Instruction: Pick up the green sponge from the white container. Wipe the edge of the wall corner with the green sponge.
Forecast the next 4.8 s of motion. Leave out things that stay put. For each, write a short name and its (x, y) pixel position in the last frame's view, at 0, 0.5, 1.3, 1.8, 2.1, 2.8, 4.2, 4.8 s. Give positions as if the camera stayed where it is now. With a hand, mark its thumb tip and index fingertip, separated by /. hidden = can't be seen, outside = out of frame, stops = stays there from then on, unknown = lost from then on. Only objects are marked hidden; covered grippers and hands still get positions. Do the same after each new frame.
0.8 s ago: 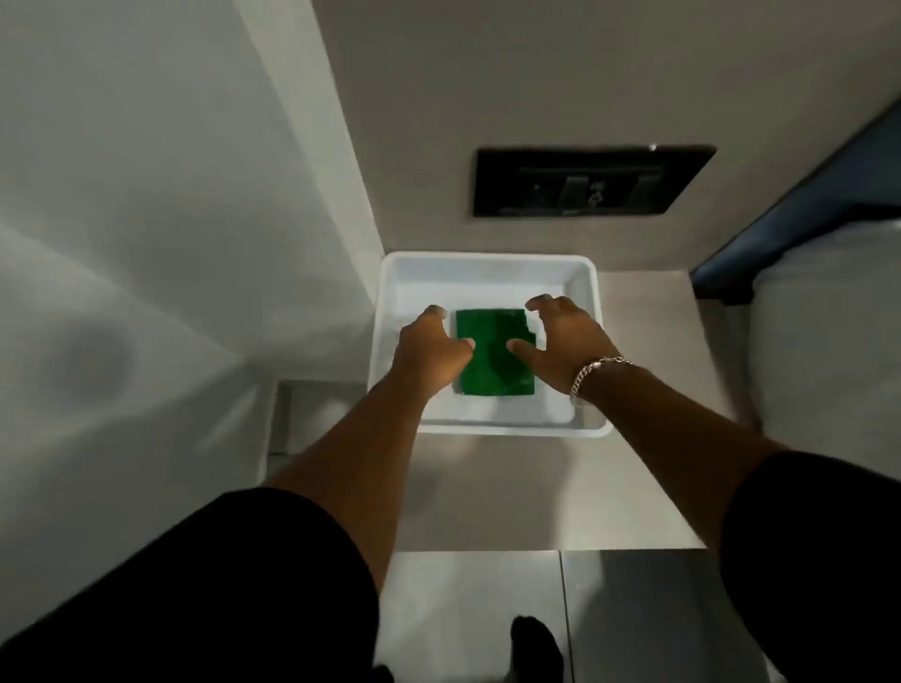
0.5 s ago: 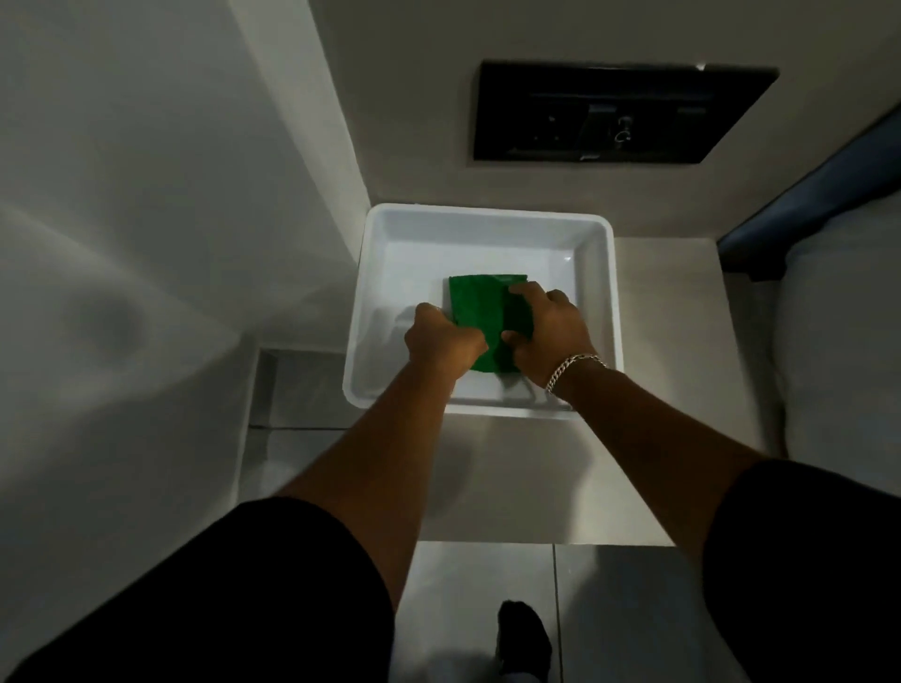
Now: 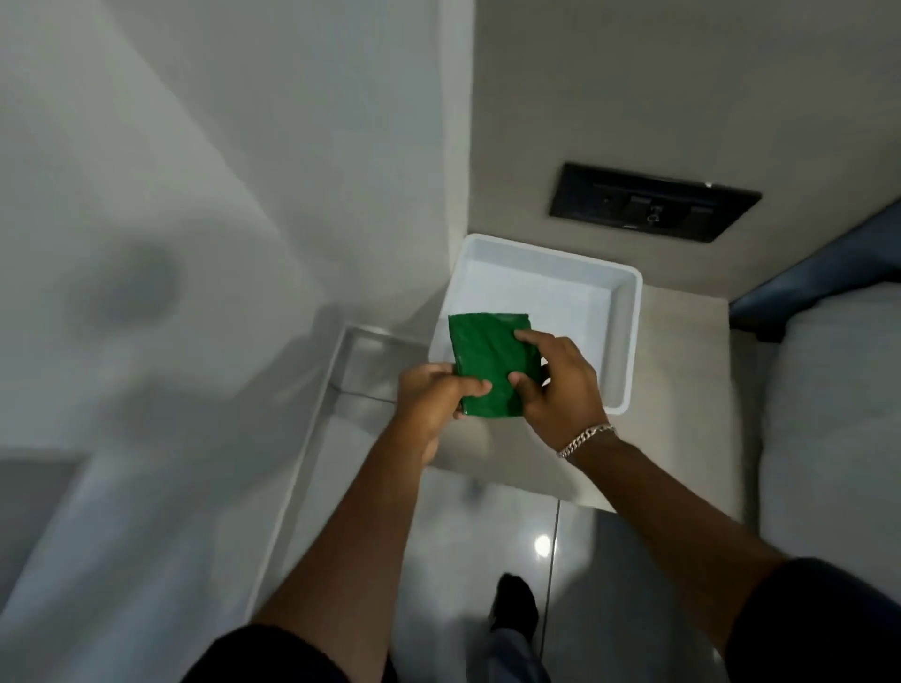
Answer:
green sponge: (494, 365) (287, 676) (272, 681) (282, 629) (273, 646) (279, 607) (257, 676) (263, 657)
left hand: (490, 393)/(481, 382) outside outside outside outside stops
right hand: (516, 380)/(520, 336) (318, 667)/(305, 633) outside/(265, 654) (268, 639)/(286, 599) (261, 658)/(274, 615) (267, 613)/(283, 576) outside/(265, 641) (249, 670)/(268, 624)

